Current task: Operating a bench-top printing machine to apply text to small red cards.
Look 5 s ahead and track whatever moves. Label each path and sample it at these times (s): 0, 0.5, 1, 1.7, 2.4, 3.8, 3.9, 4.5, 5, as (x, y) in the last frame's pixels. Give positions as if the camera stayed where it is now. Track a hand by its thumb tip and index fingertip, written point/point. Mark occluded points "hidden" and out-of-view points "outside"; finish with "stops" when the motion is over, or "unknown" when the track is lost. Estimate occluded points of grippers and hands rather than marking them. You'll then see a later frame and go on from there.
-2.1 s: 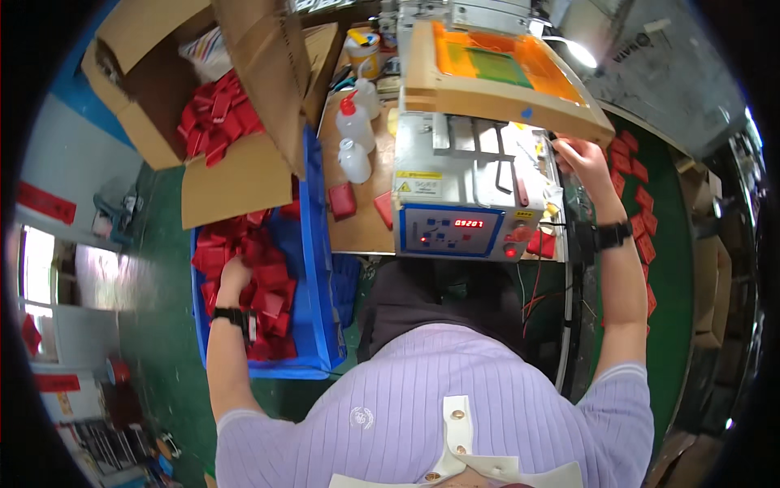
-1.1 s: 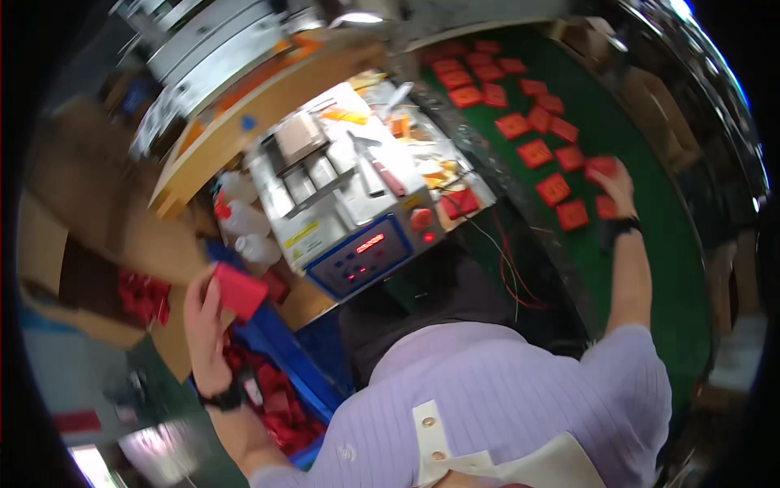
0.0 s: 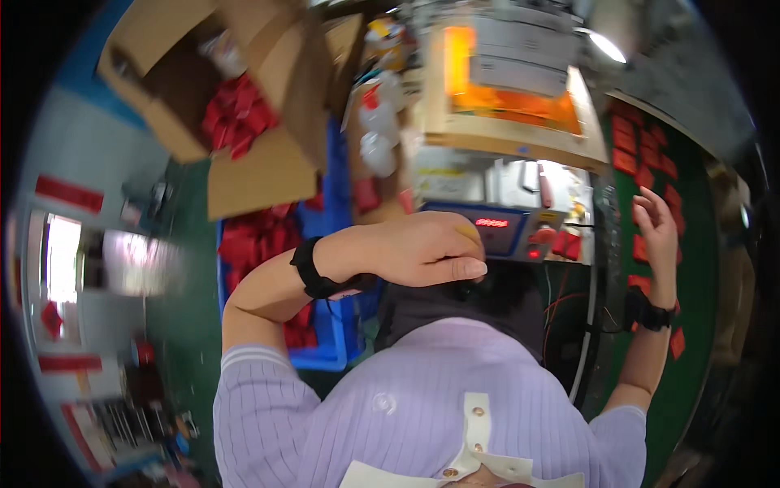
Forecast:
small red card: hidden hidden hidden (626, 195) hidden hidden hidden hidden (639, 339)
small red card: hidden hidden (298, 215) (321, 163) (496, 100) hidden hidden (505, 89) (566, 110)
small red card: hidden hidden hidden hidden hidden hidden hidden (294, 231) (281, 206)
left hand: (475, 264)/(475, 263) (298, 271)/(295, 246) (301, 230)/(290, 215) (304, 156)/(308, 132) (497, 71)/(488, 63) (322, 278)/(309, 260) (323, 284)/(312, 261) (299, 246)/(296, 227) (278, 216)/(273, 197)
right hand: (641, 207)/(644, 189) (627, 184)/(624, 168) (582, 139)/(585, 117) (606, 215)/(633, 179) (643, 320)/(665, 314) (628, 234)/(629, 219) (626, 234)/(627, 219) (551, 136)/(554, 96) (550, 141)/(567, 83)

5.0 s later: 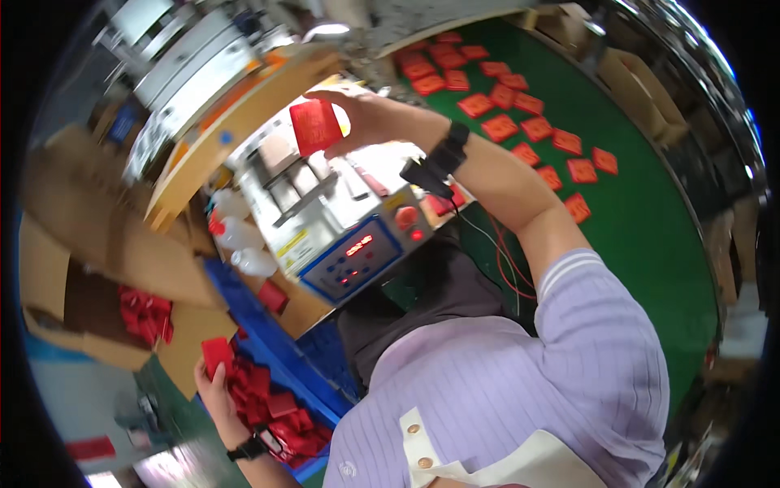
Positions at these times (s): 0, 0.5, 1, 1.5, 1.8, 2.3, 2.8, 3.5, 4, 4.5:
small red card: (316, 126) (600, 196) (591, 198) stops
small red card: (217, 356) (223, 285) (283, 150) (275, 160) (275, 160) (275, 160) (275, 160) (360, 93) (523, 127) (570, 156)
small red card: hidden hidden hidden hidden hidden hidden (215, 316) (282, 149) hidden hidden
left hand: (221, 364)/(208, 353) (199, 284)/(195, 268) (274, 130)/(270, 124) (345, 256)/(356, 240) (194, 335)/(212, 346) (244, 377)/(240, 370) (196, 321)/(190, 308) (277, 130)/(270, 119) (338, 284)/(341, 285) (226, 361)/(223, 358)
right hand: (334, 155)/(314, 99) (594, 201)/(613, 181) (480, 157)/(482, 144) (476, 156)/(476, 149) (483, 149)/(480, 143) (475, 149)/(473, 145) (348, 128)/(340, 101) (382, 113)/(375, 65) (529, 139)/(533, 109) (626, 184)/(631, 185)

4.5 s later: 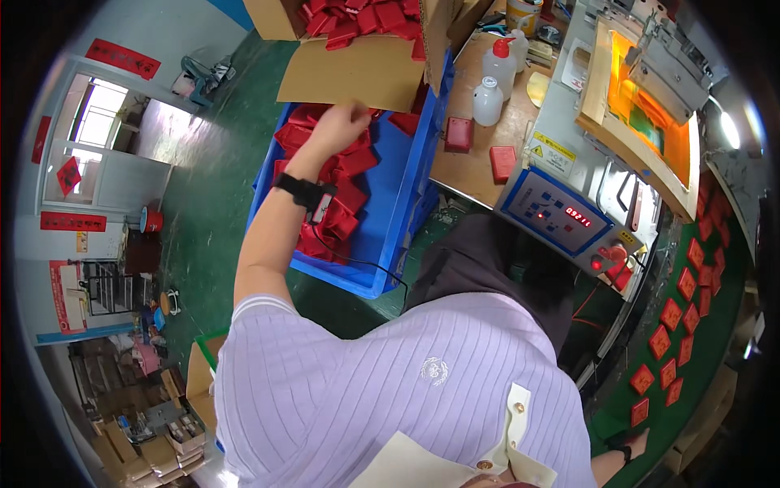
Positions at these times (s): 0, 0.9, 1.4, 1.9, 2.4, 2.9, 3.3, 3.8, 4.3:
small red card: (690, 369) (660, 441) stops
small red card: hidden (686, 135) (740, 305) (684, 387) (674, 400) stops
small red card: hidden hidden (384, 94) (529, 113) (643, 114) stops
left hand: (364, 119)/(362, 114) (369, 114)/(366, 102) (363, 73)/(375, 67) (511, 112)/(524, 67) (614, 65)/(615, 62) (651, 149)/(648, 117) (448, 85)/(443, 134) (397, 139)/(403, 125) (377, 162)/(383, 151)
right hand: (648, 425)/(647, 430) (643, 145)/(662, 100) (682, 252)/(716, 231) (670, 381)/(679, 395) (656, 274)/(661, 268) (659, 279)/(660, 273) (663, 282)/(664, 276) (682, 278)/(683, 270) (665, 173)/(680, 140)

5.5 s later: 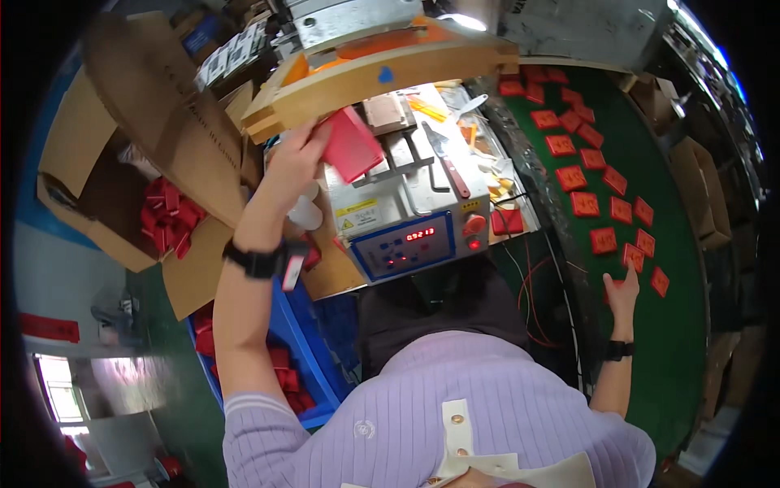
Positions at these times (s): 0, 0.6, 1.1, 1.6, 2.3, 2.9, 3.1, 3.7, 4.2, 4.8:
small red card: (350, 144) (379, 115) hidden hidden (377, 115) (546, 168) (621, 243) (640, 296) stops
small red card: hidden hidden hidden hidden (249, 307) (243, 281) (266, 260) (350, 167) (381, 123) (375, 117)
left hand: (321, 140)/(326, 127) (414, 168)/(416, 136) (233, 277)/(235, 275) (277, 282)/(276, 271) (251, 314)/(242, 313) (236, 287)/(230, 273) (260, 271)/(249, 258) (350, 154)/(341, 126) (375, 107)/(369, 98) (368, 323)/(372, 329)
right hand: (606, 275)/(629, 255) (576, 211)/(586, 185) (567, 196)/(565, 179) (565, 193)/(563, 175) (410, 134)/(388, 75) (532, 195)/(545, 140) (608, 251)/(633, 229) (552, 191)/(554, 181) (554, 189)/(552, 184) (550, 189)/(548, 183)

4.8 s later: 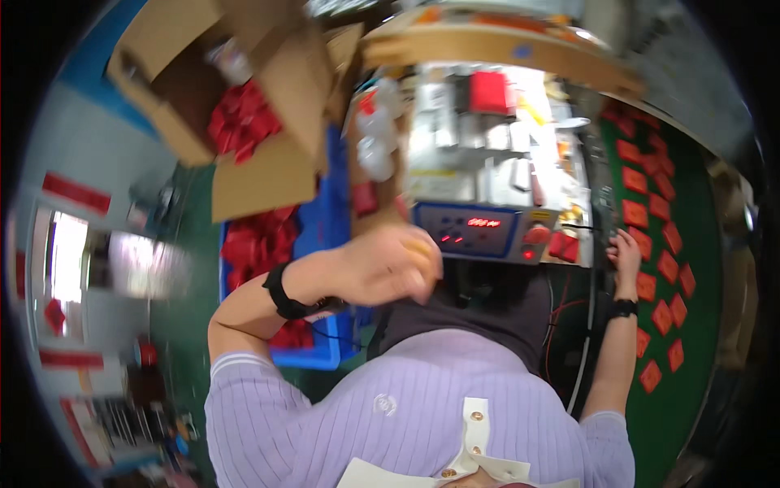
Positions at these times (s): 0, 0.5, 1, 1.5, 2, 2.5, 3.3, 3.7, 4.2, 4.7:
bunch of red cards: hidden hidden hidden (264, 120) (286, 103) (301, 129) (326, 113) (314, 124) (291, 184) (300, 189)
left hand: (422, 285)/(417, 293) (239, 245)/(221, 243) (268, 253)/(247, 255) (297, 232)/(292, 239) (294, 87)/(276, 84) (304, 120)/(304, 113) (328, 109)/(318, 83) (309, 120)/(313, 98) (286, 216)/(287, 199) (298, 235)/(297, 226)
right hand: (619, 236)/(619, 230) (633, 235)/(633, 230) (635, 238)/(635, 235) (631, 235)/(630, 231) (634, 244)/(632, 244) (634, 240)/(631, 241) (636, 243)/(634, 246) (636, 239)/(633, 244) (633, 233)/(631, 239) (627, 233)/(624, 237)

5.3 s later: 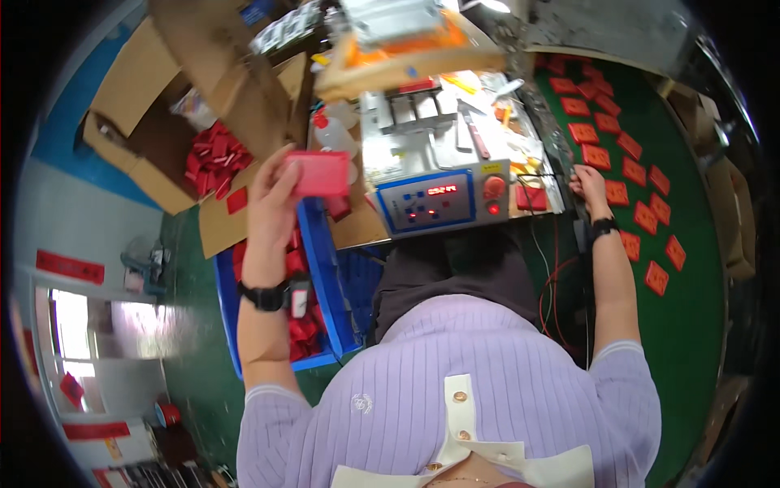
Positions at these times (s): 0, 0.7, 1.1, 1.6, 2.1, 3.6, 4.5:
small red card: (417, 85) hidden hidden (417, 77) (505, 68) (645, 296) hidden
small red card: (318, 173) (353, 172) (312, 178) (350, 107) (424, 77) hidden (422, 77)
small red card: hidden hidden hidden hidden hidden (275, 215) (279, 172)
left hand: (290, 167)/(289, 147) (323, 155)/(337, 140) (284, 161)/(299, 148) (333, 85)/(343, 85) (417, 54)/(416, 48) (282, 217)/(266, 201) (260, 165)/(262, 150)
right hand: (577, 166)/(574, 167) (582, 172)/(579, 171) (567, 141)/(564, 137) (430, 92)/(422, 61) (511, 88)/(518, 48) (651, 257)/(669, 245) (456, 81)/(453, 50)

